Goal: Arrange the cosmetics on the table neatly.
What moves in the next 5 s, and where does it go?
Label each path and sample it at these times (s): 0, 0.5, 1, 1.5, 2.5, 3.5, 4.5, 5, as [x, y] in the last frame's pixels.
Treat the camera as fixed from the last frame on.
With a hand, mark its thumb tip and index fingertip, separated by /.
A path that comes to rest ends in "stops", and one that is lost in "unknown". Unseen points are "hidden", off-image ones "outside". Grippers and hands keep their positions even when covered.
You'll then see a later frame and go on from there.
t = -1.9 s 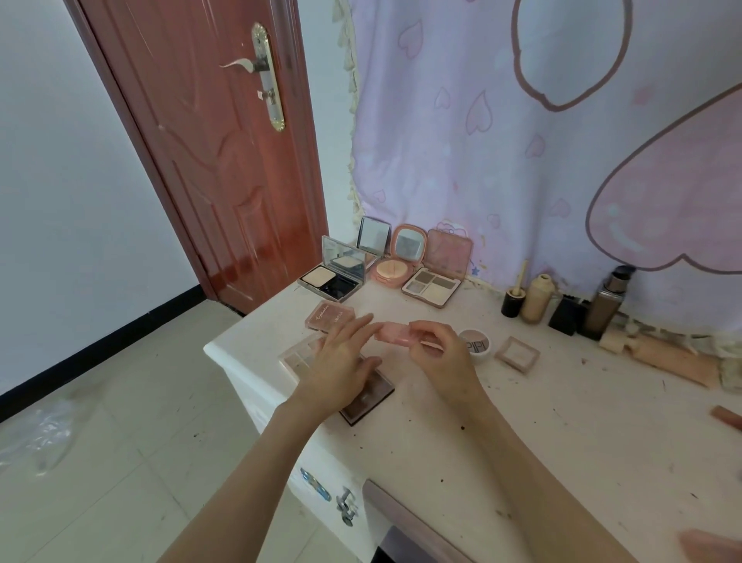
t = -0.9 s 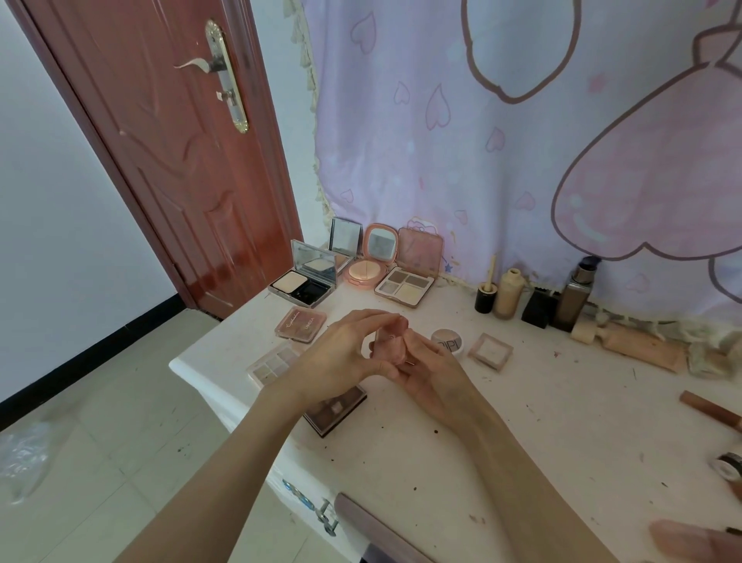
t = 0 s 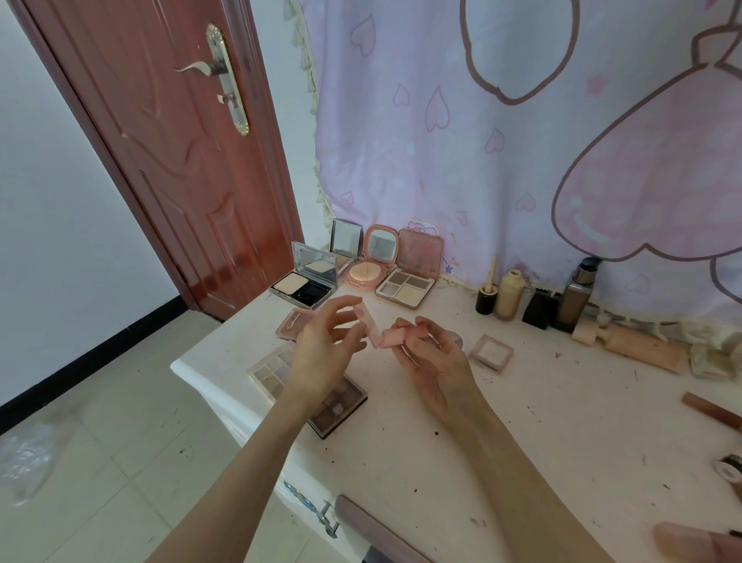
small pink blush compact: [387, 335] [371, 352] [349, 312] [340, 301] stops
dark brown nine-pan eyeshadow palette: [336, 406] [336, 406] [336, 406] [336, 406] [336, 406] [372, 384] [403, 347] [403, 346]
left hand: [365, 320]/[363, 300] [344, 301]/[347, 295] [319, 312]/[323, 304] [315, 338]/[315, 305] [360, 379]/[358, 357] [387, 403]/[381, 346] [414, 382]/[408, 317] [413, 383]/[406, 299]
right hand: [404, 336]/[411, 318] [391, 324]/[383, 314] [373, 291]/[370, 292] [366, 288]/[358, 293] [376, 364]/[367, 340] [408, 359]/[397, 340] [419, 332]/[390, 327] [418, 335]/[390, 323]

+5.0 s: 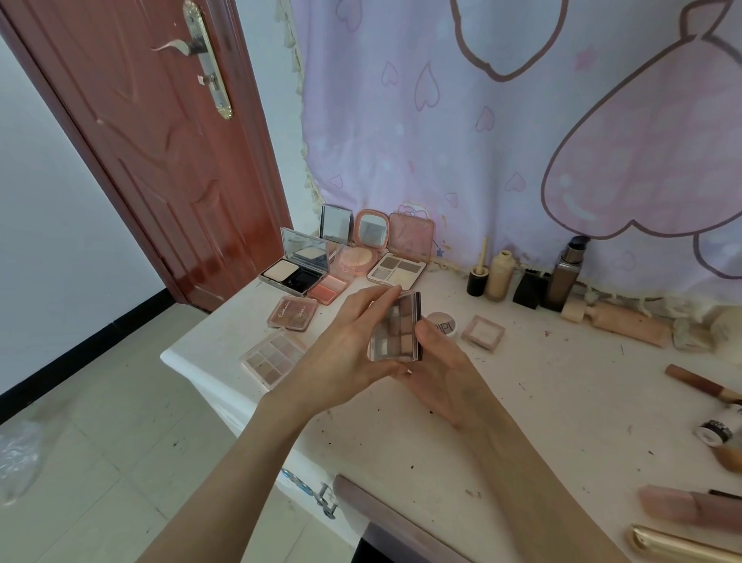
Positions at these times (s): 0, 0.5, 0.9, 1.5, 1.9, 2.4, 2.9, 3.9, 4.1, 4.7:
dark brown nine-pan eyeshadow palette: [397, 327] [395, 326] [414, 321] [374, 346] [364, 356] [359, 300] [358, 305] stops
white nine-pan eyeshadow palette: [272, 359] [272, 359] [272, 359] [272, 359] [272, 359] [272, 359] [272, 359] [272, 359] [280, 361] [368, 348]
left hand: [408, 363]/[399, 281] [406, 364]/[397, 284] [414, 356]/[391, 268] [338, 313]/[341, 277] [346, 297]/[358, 255] [353, 331]/[330, 295] [369, 343]/[349, 312] [325, 353]/[331, 330] [302, 366]/[268, 330] [389, 356]/[370, 328]
right hand: [412, 315]/[383, 306] [414, 313]/[380, 309] [418, 319]/[395, 301] [411, 316]/[399, 316] [394, 301]/[387, 296] [394, 271]/[388, 286] [396, 280]/[397, 289] [374, 359]/[372, 337] [367, 365]/[367, 336] [397, 329]/[370, 336]

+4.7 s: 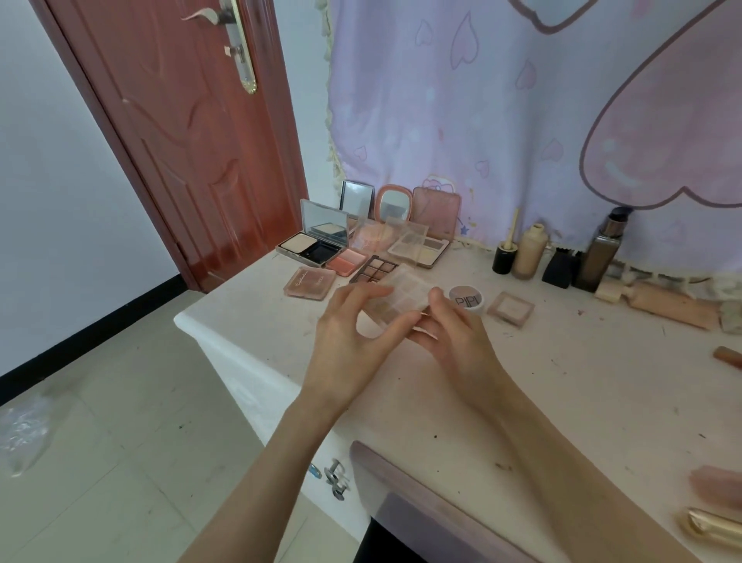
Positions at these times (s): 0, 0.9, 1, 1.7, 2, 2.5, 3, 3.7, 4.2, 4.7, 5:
white nine-pan eyeshadow palette: [398, 300] [433, 302] [430, 302] [412, 303] [382, 330] [306, 277] [253, 278] [268, 273] stops
pink four-pan eyeshadow palette: [310, 283] [310, 283] [310, 283] [310, 283] [310, 283] [310, 283] [310, 283] [310, 283] [299, 281] [323, 306] [346, 314]
left hand: [418, 313]/[396, 287] [440, 337]/[446, 256] [435, 338]/[442, 257] [404, 259]/[419, 246] [390, 251]/[407, 239] [346, 306]/[272, 243] [273, 299]/[228, 257] [277, 280]/[233, 247] [273, 280]/[232, 249] [306, 311]/[295, 273] [343, 328]/[338, 284]
right hand: [425, 290]/[395, 300] [457, 266]/[406, 264] [452, 268]/[406, 265] [439, 280]/[408, 273] [406, 282]/[393, 283] [339, 240]/[332, 240] [292, 241]/[282, 245] [314, 245]/[307, 249] [301, 259]/[298, 259] [326, 320]/[318, 298] [345, 331]/[346, 293]

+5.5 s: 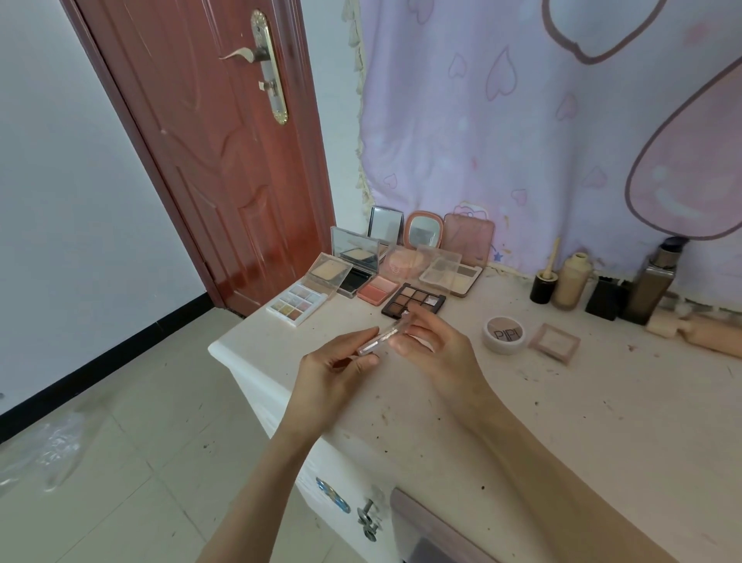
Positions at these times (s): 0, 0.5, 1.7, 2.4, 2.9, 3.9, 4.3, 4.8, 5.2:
pink four-pan eyeshadow palette: [384, 337] [375, 340] [392, 352] [370, 351] [331, 333] [329, 320] stops
round white concealer pot: [504, 335] [504, 335] [504, 335] [504, 335] [504, 335] [504, 335] [505, 339] [506, 344] [484, 309]
round lid with black lettering: [504, 330] [504, 330] [504, 330] [504, 330] [504, 330] [504, 330] [505, 334] [505, 339] [477, 307]
left hand: [378, 356]/[381, 330] [373, 339]/[379, 328] [395, 317]/[394, 307] [388, 366]/[350, 310] [347, 345]/[303, 308] [339, 331]/[308, 304] [435, 341]/[431, 313] [519, 350]/[515, 325] [497, 319]/[486, 277]
right hand: [384, 338]/[398, 314] [357, 369]/[373, 298] [410, 320]/[400, 312] [415, 315]/[409, 321] [369, 300]/[358, 306] [370, 317]/[364, 301] [494, 318]/[480, 306] [558, 325]/[545, 305] [535, 312]/[509, 311]

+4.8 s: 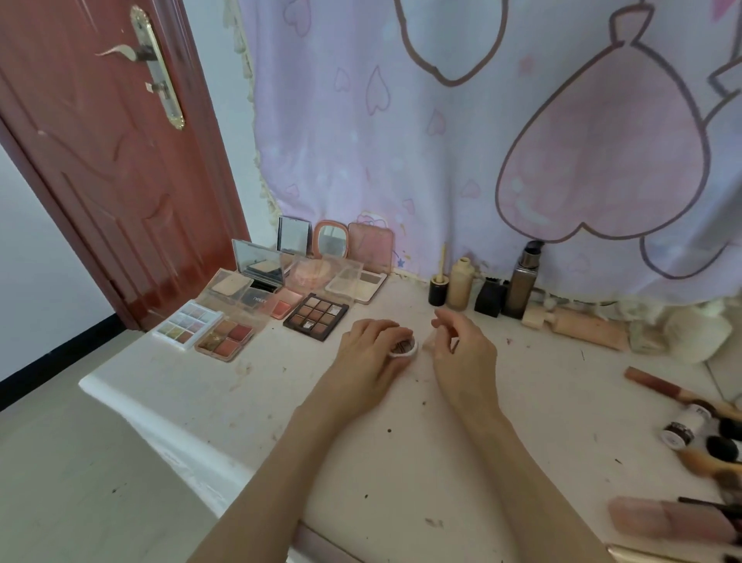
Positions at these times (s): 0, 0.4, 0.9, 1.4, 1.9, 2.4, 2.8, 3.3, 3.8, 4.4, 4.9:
round white concealer pot: [403, 348] [377, 316] [401, 331] [399, 332] [408, 331] [407, 334] [378, 349] [303, 349] [285, 339] [273, 333] [272, 333]
round lid with black lettering: [402, 344] [369, 315] [392, 329] [390, 327] [398, 329] [382, 318] [294, 346] [259, 367] [247, 369] [245, 363] [246, 362]
left hand: [409, 353]/[410, 329] [384, 326]/[374, 286] [401, 338]/[408, 298] [393, 327]/[395, 296] [406, 342]/[401, 292] [390, 328]/[389, 298] [317, 355]/[284, 318] [271, 378]/[242, 351] [263, 376]/[233, 362] [263, 364]/[219, 355] [289, 382]/[264, 359]
right hand: [444, 327]/[434, 308] [420, 316]/[400, 316] [409, 315]/[379, 321] [404, 320]/[383, 320] [412, 309]/[388, 328] [411, 314]/[392, 328] [364, 364]/[376, 331] [295, 365]/[301, 330] [290, 347]/[296, 323] [292, 338]/[290, 316] [380, 335]/[379, 319]

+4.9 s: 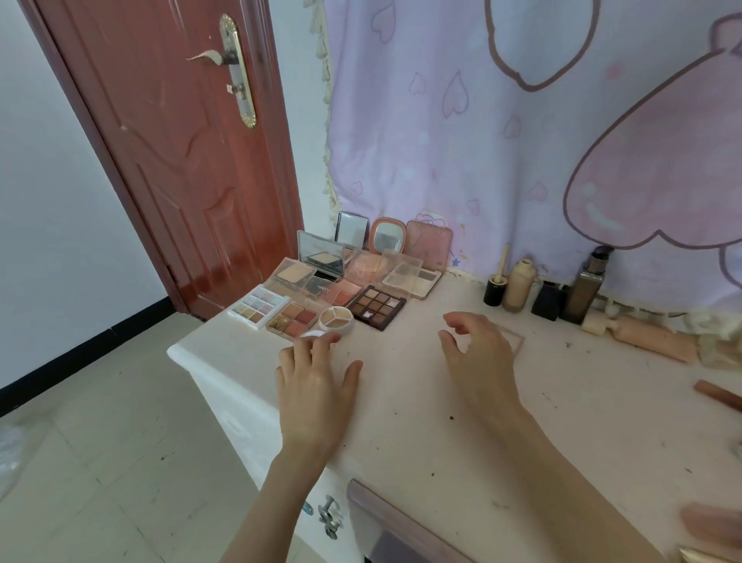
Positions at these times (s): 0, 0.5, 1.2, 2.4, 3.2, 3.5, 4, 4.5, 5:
small square highlighter compact: [511, 340] [493, 343] [464, 331] [458, 334] [442, 355] [441, 364] [370, 352] [360, 345] [363, 344]
left hand: [355, 366]/[333, 342] [457, 346]/[459, 315] [455, 338]/[462, 325] [467, 351]/[462, 301] [419, 325]/[416, 297] [420, 323]/[421, 299] [376, 369]/[345, 333] [358, 356]/[338, 338] [367, 361]/[357, 341]
right hand: [444, 328]/[442, 313] [489, 343]/[506, 312] [467, 330]/[471, 309] [467, 323]/[444, 327] [462, 331]/[457, 323] [460, 332]/[452, 329] [400, 335]/[396, 330] [389, 326]/[388, 324] [405, 324]/[403, 319]

